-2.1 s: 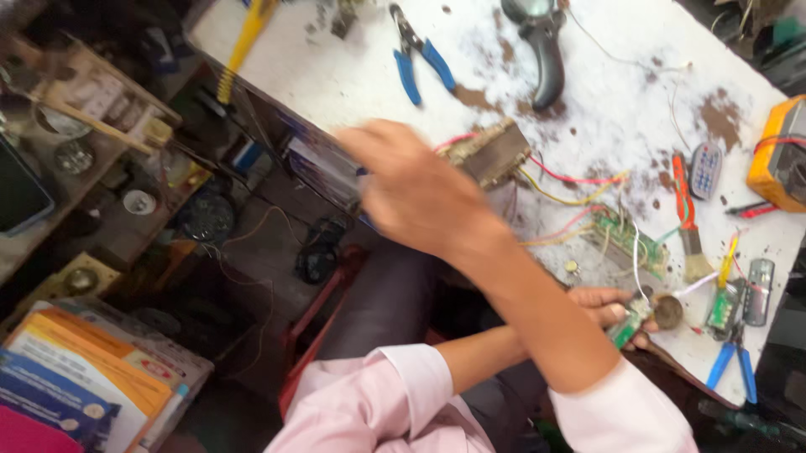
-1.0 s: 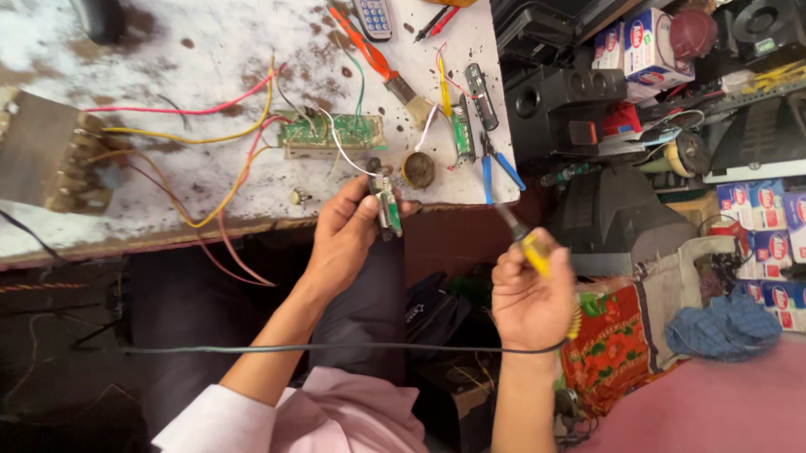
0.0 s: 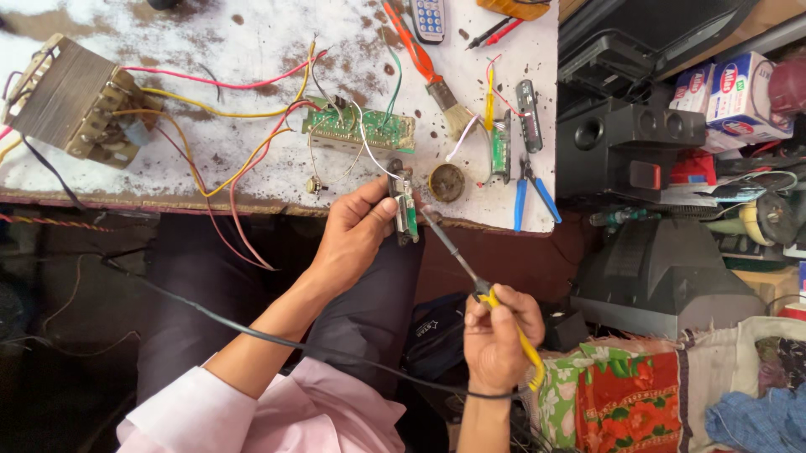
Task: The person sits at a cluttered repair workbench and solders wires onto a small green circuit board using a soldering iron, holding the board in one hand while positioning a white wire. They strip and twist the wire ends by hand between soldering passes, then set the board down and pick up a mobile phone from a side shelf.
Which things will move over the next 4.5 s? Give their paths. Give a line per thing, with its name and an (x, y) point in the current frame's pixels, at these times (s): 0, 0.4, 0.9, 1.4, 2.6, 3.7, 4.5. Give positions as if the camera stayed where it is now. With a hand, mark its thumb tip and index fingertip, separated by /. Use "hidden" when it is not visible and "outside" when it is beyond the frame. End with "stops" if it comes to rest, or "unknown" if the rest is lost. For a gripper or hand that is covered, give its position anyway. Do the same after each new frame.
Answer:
yellow soldering iron: (489, 297) (483, 300) (486, 296) (518, 287) (485, 296) (494, 294) (490, 302)
right hand: (503, 310)/(502, 291) (485, 312)/(491, 295) (494, 307)/(497, 290) (539, 301)/(525, 286) (493, 308)/(494, 293) (508, 304)/(506, 288) (502, 309)/(500, 292)

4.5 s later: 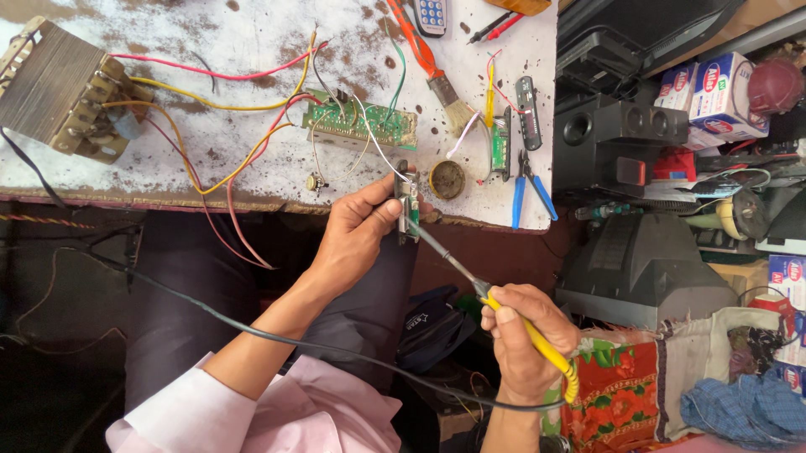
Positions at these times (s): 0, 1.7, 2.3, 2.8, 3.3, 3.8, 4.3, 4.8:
short white ribbon wire: (463, 135) (463, 135) (471, 130) (477, 184) (472, 177) (473, 177) (474, 181) (465, 182)
left hand: (399, 203)/(412, 172) (412, 203)/(412, 187) (409, 204)/(410, 184) (411, 204)/(409, 184) (413, 206)/(411, 185) (415, 211)/(412, 183) (418, 218)/(416, 186) (416, 217)/(418, 190)

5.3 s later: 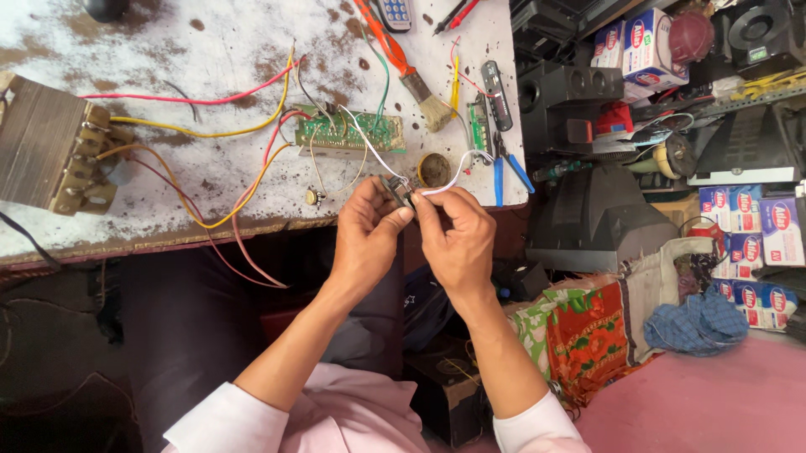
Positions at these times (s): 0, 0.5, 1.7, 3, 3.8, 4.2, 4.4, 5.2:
small green circuit board with black faceplate: (402, 193) (401, 191) (403, 189) (376, 198) hidden hidden hidden (380, 216)
short white ribbon wire: (457, 175) (450, 167) (445, 163) (346, 230) (353, 242) (347, 244) (344, 250) (359, 250)
left hand: (410, 212)/(406, 189) (410, 210)/(407, 187) (409, 202)/(404, 178) (333, 227)/(336, 217) (335, 231)/(336, 224) (325, 231)/(326, 226) (323, 230)/(321, 229) (323, 225)/(315, 220)
right hand: (419, 197)/(421, 193) (422, 198)/(424, 196) (431, 186)/(435, 164) (358, 247)/(356, 232) (349, 222)/(349, 216) (344, 227)/(346, 223) (343, 229)/(341, 227) (395, 213)/(396, 206)

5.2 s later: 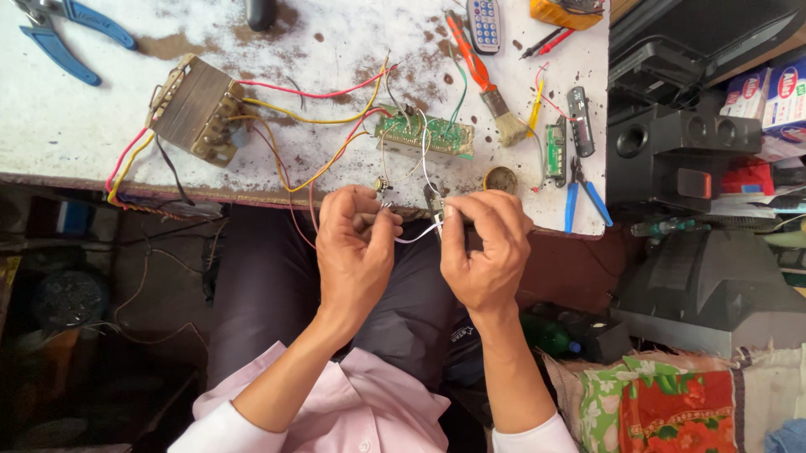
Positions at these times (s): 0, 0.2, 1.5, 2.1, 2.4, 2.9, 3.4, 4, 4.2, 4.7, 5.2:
short white ribbon wire: (412, 239) (407, 235) (404, 233) (405, 232) (405, 233) (405, 232) (409, 228) (399, 229) (398, 230) (403, 227) (406, 227)
left hand: (385, 211)/(378, 205) (380, 205)/(375, 202) stops
right hand: (449, 207)/(451, 199) (437, 213)/(441, 203) (443, 209)/(449, 203) (447, 213)/(452, 204) (462, 212)/(468, 204) (463, 245)/(459, 241) (459, 242)/(448, 231) (438, 247)/(461, 236) (438, 248)/(461, 238) (445, 237)/(455, 222) (461, 240)/(475, 226)

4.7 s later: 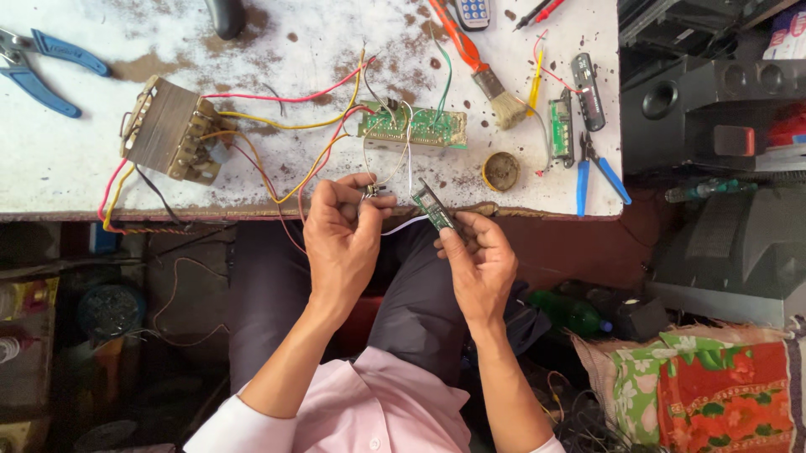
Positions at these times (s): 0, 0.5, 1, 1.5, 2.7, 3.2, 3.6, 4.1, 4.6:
small green circuit board with black faceplate: (438, 215) (443, 213) (445, 213) (443, 208) (445, 194) stops
short white ribbon wire: (399, 226) (402, 227) (403, 227) (397, 230) (377, 227) (378, 230) (382, 233) stops
left hand: (369, 200)/(362, 202) (372, 202)/(363, 203) (370, 201)/(363, 203) (365, 200)/(362, 202) (373, 206)/(372, 204) (375, 202)/(377, 196) (383, 199)/(377, 188) (377, 198)/(375, 200) (377, 197)/(375, 199)
right hand: (446, 232)/(457, 215) (464, 233)/(478, 217) (486, 231)/(497, 221) (436, 238)/(439, 229) (383, 210)/(389, 189) (389, 211)/(390, 205) stops

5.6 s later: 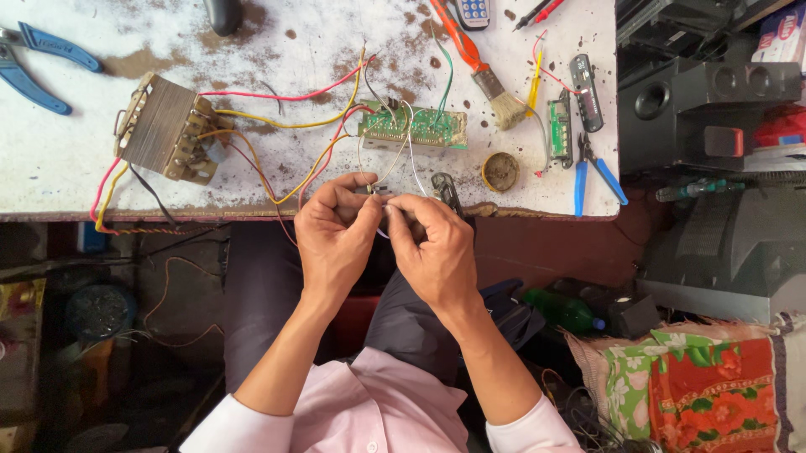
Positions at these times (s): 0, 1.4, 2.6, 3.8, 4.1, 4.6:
yellow soldering iron: hidden hidden outside outside (458, 206) (511, 328)
short white ribbon wire: (383, 234) (387, 229) hidden (405, 218) stops
left hand: (375, 197)/(374, 202) (378, 203)/(372, 200) (398, 200)/(395, 199) (377, 195)/(372, 201) (385, 195)/(379, 193) (373, 194)/(374, 197)
right hand: (390, 209)/(392, 201) (402, 204)/(400, 193) (401, 186)/(406, 186) outside (515, 249)/(438, 172) (535, 338)/(545, 324)

